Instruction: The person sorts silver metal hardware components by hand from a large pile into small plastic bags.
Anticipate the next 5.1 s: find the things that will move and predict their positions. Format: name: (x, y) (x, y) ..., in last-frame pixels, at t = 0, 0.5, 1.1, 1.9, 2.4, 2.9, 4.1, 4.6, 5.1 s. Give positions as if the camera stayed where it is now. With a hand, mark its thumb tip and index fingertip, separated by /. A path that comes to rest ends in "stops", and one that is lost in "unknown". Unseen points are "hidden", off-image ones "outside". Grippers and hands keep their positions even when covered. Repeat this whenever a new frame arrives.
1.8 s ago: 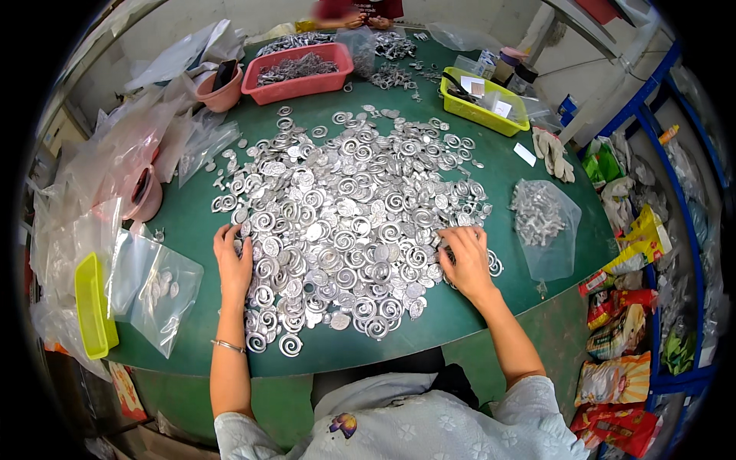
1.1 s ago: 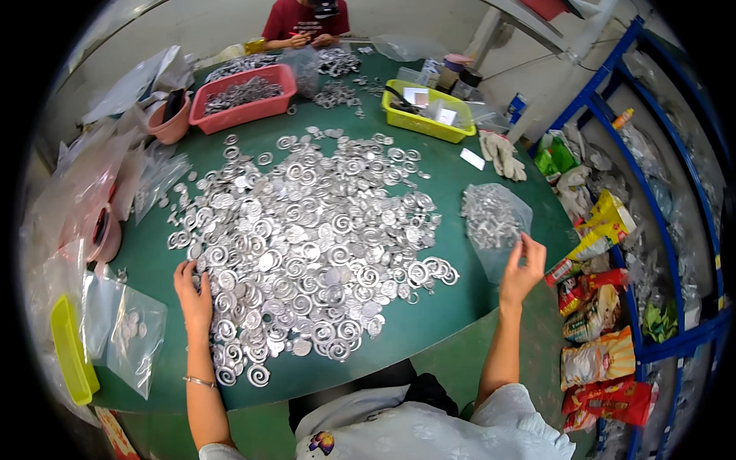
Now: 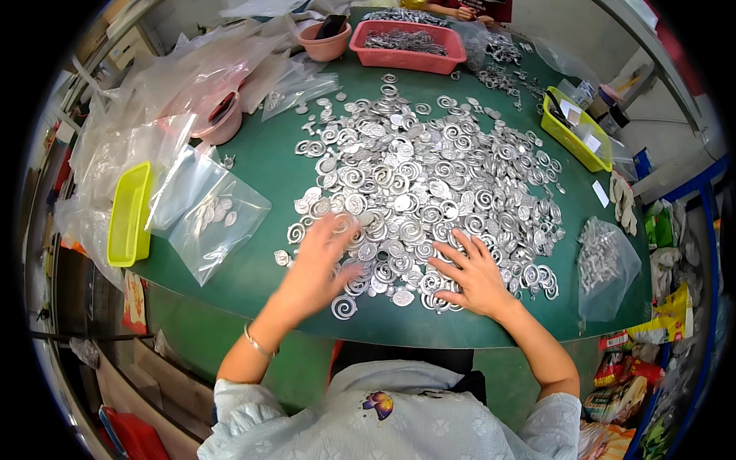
rounded silver metal piece: hidden hidden hidden hidden hidden hidden (576, 255) (636, 218) (648, 204)
left hand: (355, 270)/(359, 228) (350, 276)/(354, 238) (341, 217)/(344, 182) (401, 295)/(412, 275) (380, 304)/(395, 281) (367, 280)/(372, 246) (378, 282)/(392, 267) (438, 284)/(455, 260) (433, 279)/(450, 255)
right hand: (435, 296)/(431, 262) (488, 228)/(488, 215) (483, 206)/(492, 188) (439, 304)/(444, 268) (531, 268)/(549, 253) (460, 278)/(491, 248) (500, 253)/(508, 245) (579, 206)/(580, 205) (527, 219)/(540, 207)

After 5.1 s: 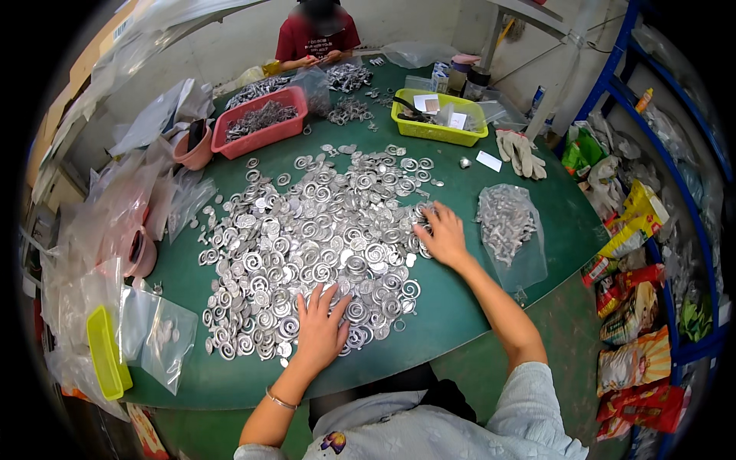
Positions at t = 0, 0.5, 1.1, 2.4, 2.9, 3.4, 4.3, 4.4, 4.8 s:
right hand: (417, 228)/(428, 210) (387, 320)/(387, 288) (415, 240)/(417, 220) (510, 261)/(515, 258) (521, 240)/(518, 233) (363, 188)/(375, 167) (367, 173)/(360, 159) (369, 177)/(360, 165) (375, 159)/(377, 156)

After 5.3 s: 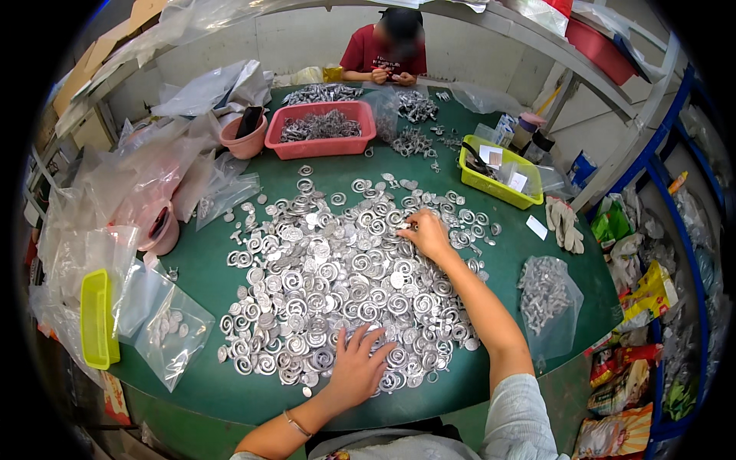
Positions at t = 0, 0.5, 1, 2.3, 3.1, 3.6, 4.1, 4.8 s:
left hand: (383, 367)/(394, 346) (385, 366)/(395, 346) (388, 366)/(398, 345) (326, 321)/(345, 315) (337, 302)/(349, 297) (316, 298)/(332, 291) (329, 302)/(349, 302) (336, 306)/(348, 314)
right hand: (403, 229)/(412, 224) (414, 216)/(410, 207) (431, 208)/(429, 210) (336, 350)/(335, 347) (385, 197)/(395, 192) (338, 294)/(338, 289) (338, 256)/(334, 234) (323, 230)/(317, 228)

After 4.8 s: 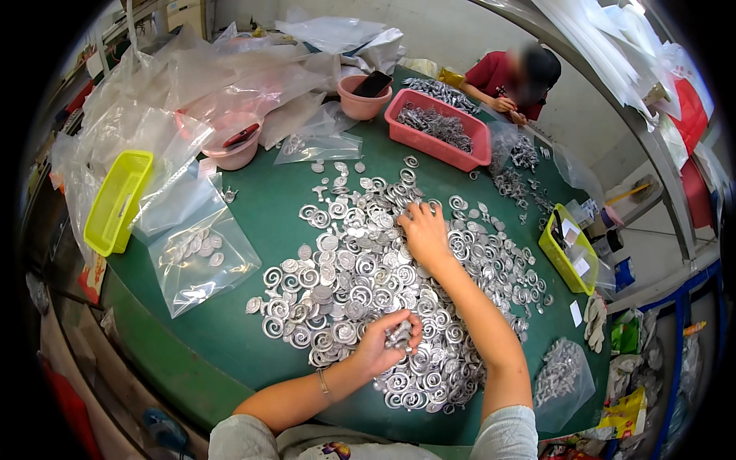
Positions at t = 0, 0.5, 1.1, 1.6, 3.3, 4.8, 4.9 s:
handful of small silver metal pegs: (399, 335) (401, 335) (393, 315) (405, 328) (410, 325) (409, 316) (407, 316)
left hand: (404, 311)/(412, 323) (406, 311)/(415, 323) (385, 294)/(400, 287) (404, 308)/(418, 296) (409, 305)/(424, 296) (409, 304)/(416, 298) (409, 306)/(416, 298)
right hand: (410, 227)/(405, 222) (403, 228)/(409, 213) (401, 274)/(406, 267) (379, 218)/(379, 199) (415, 206)/(417, 204) (371, 221)/(367, 206) (365, 221)/(361, 205)

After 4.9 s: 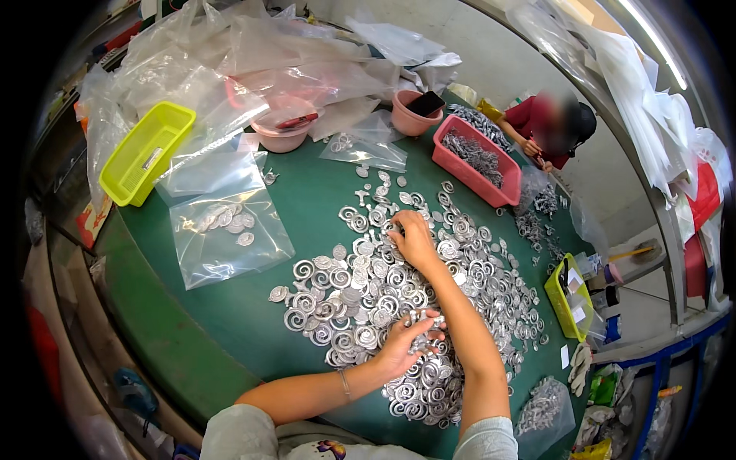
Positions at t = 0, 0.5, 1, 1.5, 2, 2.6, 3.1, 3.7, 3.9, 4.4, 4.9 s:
handful of small silver metal pegs: (423, 330) (424, 327) (417, 321) (414, 317) (376, 302) (354, 279) (362, 286) (364, 286) (362, 284) (369, 292) (369, 295)
left hand: (428, 322)/(433, 315) (422, 313)/(435, 311) (416, 306)/(426, 301) (420, 311)/(423, 302) (381, 287)/(387, 279) (354, 255)/(360, 256) (363, 267)/(372, 264) (363, 266)/(375, 261) (364, 267)/(376, 260) (371, 272)/(382, 274) (371, 274)/(385, 273)
right hand: (395, 234)/(395, 217) (397, 232)/(405, 225) (455, 247)/(451, 247) (422, 250)/(421, 247) (408, 230)/(411, 229) (398, 219)/(407, 210) (380, 234)/(388, 233) (395, 220)/(394, 218) (383, 234)/(387, 235) (397, 220)/(398, 219) (377, 227)/(385, 232)

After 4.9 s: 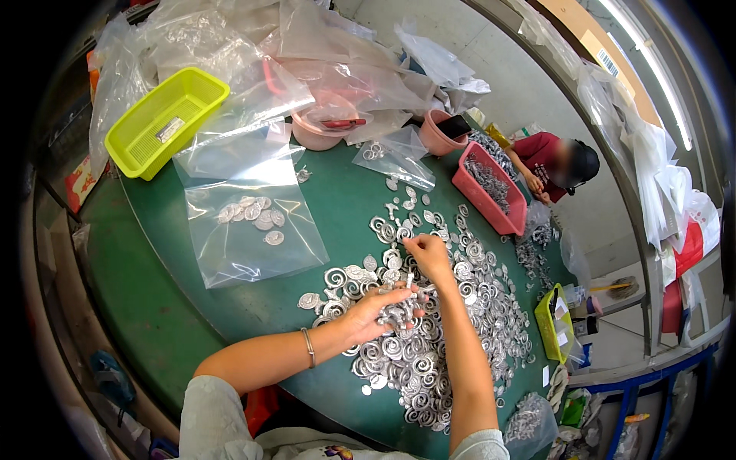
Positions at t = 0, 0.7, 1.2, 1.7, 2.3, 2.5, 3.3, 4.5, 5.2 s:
handful of small silver metal pegs: (399, 309) (400, 311) (408, 348) (400, 347) (427, 389) (470, 434) (494, 433) hidden hidden
left hand: (406, 290)/(415, 289) (398, 285)/(417, 296) (421, 337)/(432, 340) (414, 333)/(423, 332) (442, 376)/(447, 376) (485, 427)/(484, 425) (506, 436)/(505, 432) (392, 397)/(416, 377) (370, 393)/(389, 382)
right hand: (403, 242)/(408, 247) (432, 282)/(429, 281) (411, 292)/(413, 275) (435, 337)/(442, 314) (504, 442)/(525, 441) (513, 458)/outside (511, 456)/(508, 448) (434, 423)/(454, 411) (461, 407)/(467, 403)

